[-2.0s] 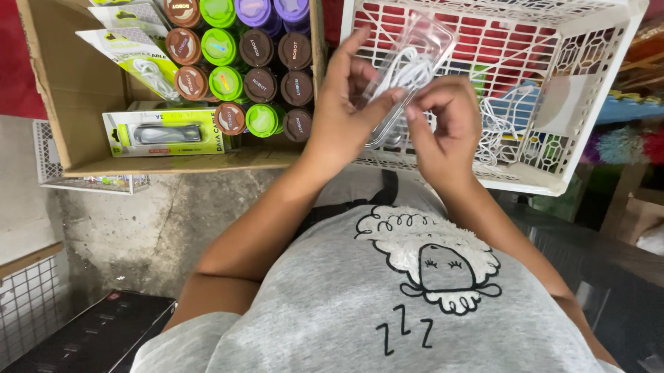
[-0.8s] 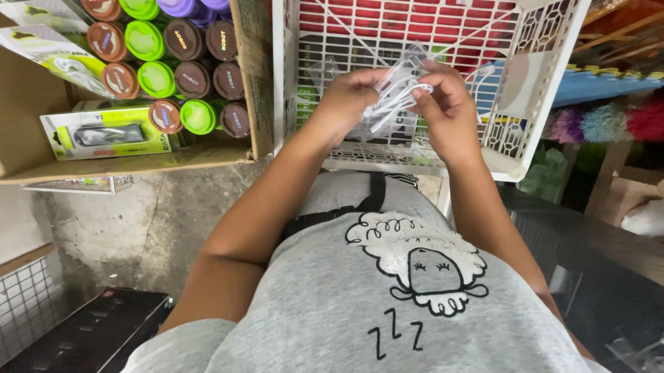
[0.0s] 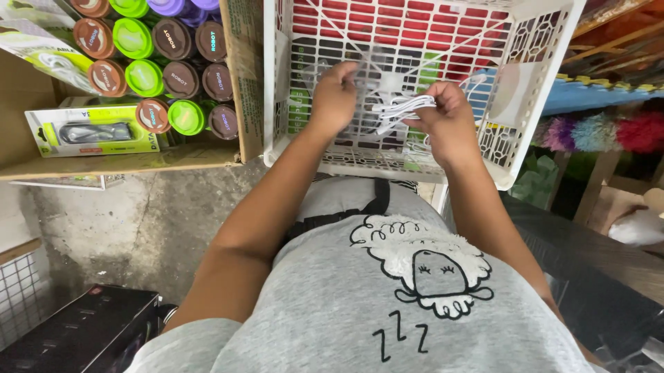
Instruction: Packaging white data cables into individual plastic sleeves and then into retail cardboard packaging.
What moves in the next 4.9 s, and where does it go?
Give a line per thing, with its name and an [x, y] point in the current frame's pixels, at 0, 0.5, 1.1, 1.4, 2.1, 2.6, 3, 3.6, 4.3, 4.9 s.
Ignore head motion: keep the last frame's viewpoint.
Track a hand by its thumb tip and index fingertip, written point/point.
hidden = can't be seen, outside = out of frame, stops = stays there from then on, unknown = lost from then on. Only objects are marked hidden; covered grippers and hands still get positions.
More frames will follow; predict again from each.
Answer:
white data cable: [405, 110] [411, 100] [392, 86] [396, 77] [399, 76] [393, 69] [393, 66] [390, 62] [386, 60] [381, 57]
left hand: [352, 85]/[355, 65] [404, 127]/[401, 100] [396, 101]/[390, 91] [396, 98]/[383, 86] [402, 82]/[396, 93] [390, 68]/[387, 86] [395, 69]/[393, 77] [392, 67]/[395, 63] [391, 82]/[396, 61] [387, 73]/[385, 66]
right hand: [416, 106]/[424, 96] [410, 100]/[417, 89] [416, 90]/[417, 82] [410, 93]/[421, 59] [415, 87]/[412, 57] [393, 90]/[403, 83] [401, 92]/[409, 84] [399, 91]/[414, 77] [401, 89]/[407, 74] [408, 111]/[411, 108]

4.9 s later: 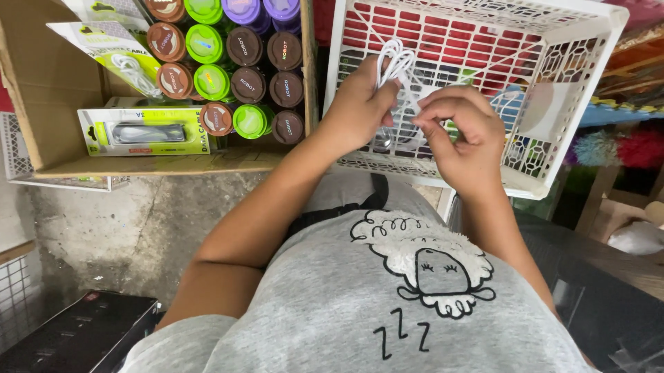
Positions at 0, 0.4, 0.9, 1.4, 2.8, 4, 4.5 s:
white data cable: [394, 66] [404, 71] [403, 71] [401, 73] [429, 117] [411, 86] [416, 105]
left hand: [399, 82]/[397, 75] [404, 89]/[405, 91] [408, 86]/[410, 90] [392, 60]/[408, 90] [421, 139]/[424, 113] [399, 103]/[402, 80] [405, 123]/[410, 104]
right hand: [420, 119]/[423, 116] [438, 106]/[448, 98] [455, 112]/[450, 106] [451, 117]/[452, 99] [439, 103]/[433, 92] [415, 120]/[406, 109] [423, 139]/[414, 128]

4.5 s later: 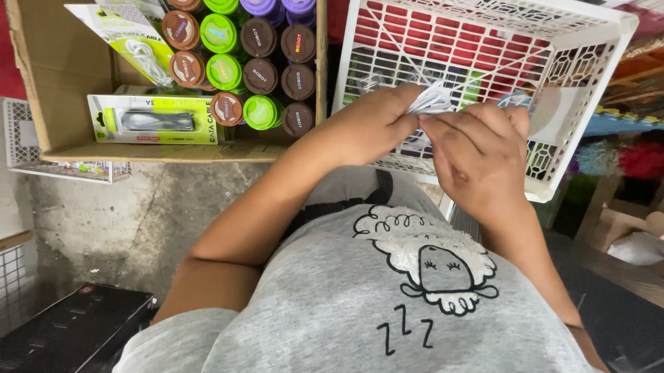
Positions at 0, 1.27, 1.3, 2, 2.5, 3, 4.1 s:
white data cable: [428, 102] [450, 113] [449, 109] [464, 76] [422, 88] [422, 85] [427, 69]
clear plastic sleeve: hidden hidden hidden hidden [384, 106] [421, 86] [430, 73]
left hand: [416, 120]/[422, 101] [434, 123]/[465, 84] [430, 120]/[460, 81] [391, 109]/[382, 64] [378, 113]/[376, 103] [407, 109]/[403, 101] [417, 98]/[420, 75]
right hand: [434, 136]/[427, 125] [446, 120]/[449, 91] [446, 116]/[447, 89] [477, 67]/[474, 75] [430, 80]/[431, 90] [417, 75]/[435, 70] [425, 58]/[449, 31]

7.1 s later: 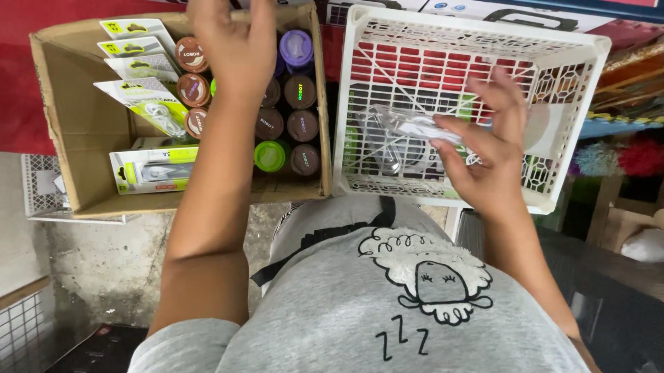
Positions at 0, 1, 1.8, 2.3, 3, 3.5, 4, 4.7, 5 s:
white data cable: [427, 130] [404, 142] [420, 162] [420, 154] [421, 137] [420, 115] [425, 105] [329, 90] [270, 90]
clear plastic sleeve: [417, 126] [403, 137] [418, 159] [418, 151] [419, 134] [418, 111] [424, 101] [327, 88] [269, 90]
lime-green retail cable package: hidden [363, 90] [398, 82] [405, 94] [390, 90] [412, 100] [420, 105] [324, 85] [279, 79]
left hand: outside [350, 91]/[396, 82] [370, 49]/[427, 59] [396, 68]/[433, 75] [409, 83]/[421, 74] [440, 115]/[448, 104] [447, 123]/[458, 118] [345, 97]/[363, 101] [280, 118]/[318, 141]
right hand: [434, 142]/[435, 125] [415, 155]/[403, 142] [427, 168]/[413, 158] [425, 160]/[414, 154] [433, 165]/[423, 132] [430, 159]/[431, 140] [431, 158]/[434, 144] [401, 127]/[395, 112] [364, 84]/[361, 76]

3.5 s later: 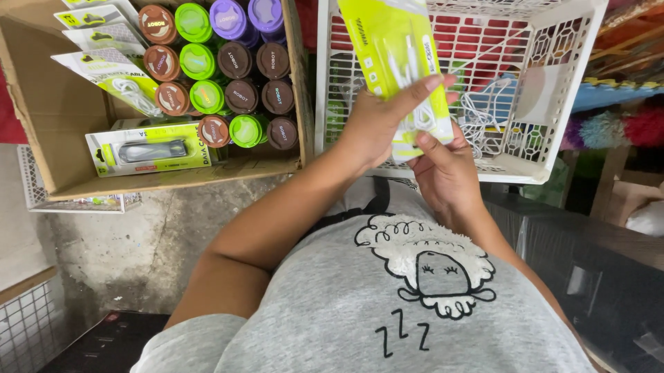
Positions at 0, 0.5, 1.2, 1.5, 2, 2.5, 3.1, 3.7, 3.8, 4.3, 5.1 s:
white data cable: [409, 85] [415, 73] [303, 60] [231, 60] [231, 60] [231, 59] [175, 64] [106, 70] [106, 70] [106, 70] hidden
clear plastic sleeve: [407, 81] [414, 69] [302, 57] [231, 60] [231, 58] [231, 57] [173, 62] [103, 68] [103, 68] [103, 68] hidden
lime-green retail cable package: [399, 67] [408, 73] [293, 55] [231, 49] [225, 46] [219, 46] [93, 57] stops
lime-green retail cable package: [114, 81] [114, 81] [114, 81] [114, 81] [231, 86] [220, 87] [156, 79] [91, 91] stops
clear plastic sleeve: [376, 130] [376, 130] [376, 130] [376, 130] [376, 130] [376, 130] [376, 130] [382, 85] [390, 84] [414, 92] [384, 107]
left hand: [432, 84]/[441, 71] [440, 93]/[453, 87] [323, 67]/[345, 71] [253, 95]/[299, 119] [215, 96]/[217, 79] [228, 101]/[210, 84] [192, 83]/[121, 61] [350, 83]/[328, 37] [368, 81]/[353, 45] [392, 111]/[395, 85] [319, 94]/[325, 95]
right hand: [423, 135]/[424, 114] [424, 133]/[427, 118] [389, 100]/[382, 83] [342, 51]/[339, 40] [245, 79]/[244, 66] [241, 100]/[221, 50] [421, 62]/[427, 60] [392, 100]/[395, 102] [397, 100]/[398, 101] [398, 110]/[397, 104] [390, 112]/[390, 109]

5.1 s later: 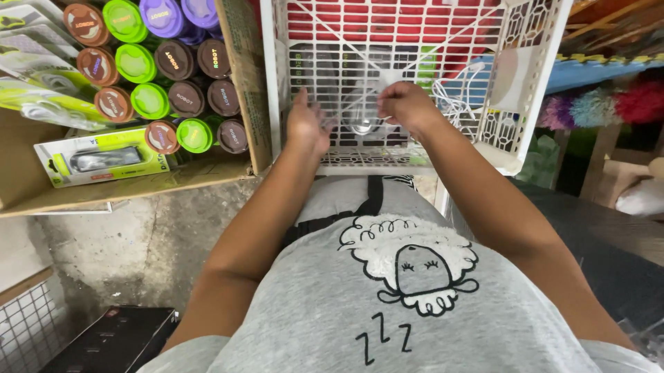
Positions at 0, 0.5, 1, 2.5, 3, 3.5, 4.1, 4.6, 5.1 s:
white data cable: [456, 98] [456, 98] [478, 60] [433, 71] [435, 79] [429, 78] [404, 96] [408, 98] [424, 78]
left hand: [304, 89]/[311, 89] [312, 83]/[303, 68] [360, 67]/[361, 33] [352, 69]/[353, 55] [393, 97]/[400, 65] [393, 88]/[400, 80] [411, 153]/[418, 106] [409, 106]/[415, 55] [391, 100]/[385, 81]
right hand: [380, 103]/[380, 100] [469, 95]/[461, 90] [489, 68]/[486, 66] [467, 83]/[461, 75] [457, 81]/[473, 73] [435, 89]/[436, 71] [414, 106]/[414, 99] [420, 102]/[424, 92] [503, 42]/[505, 46]

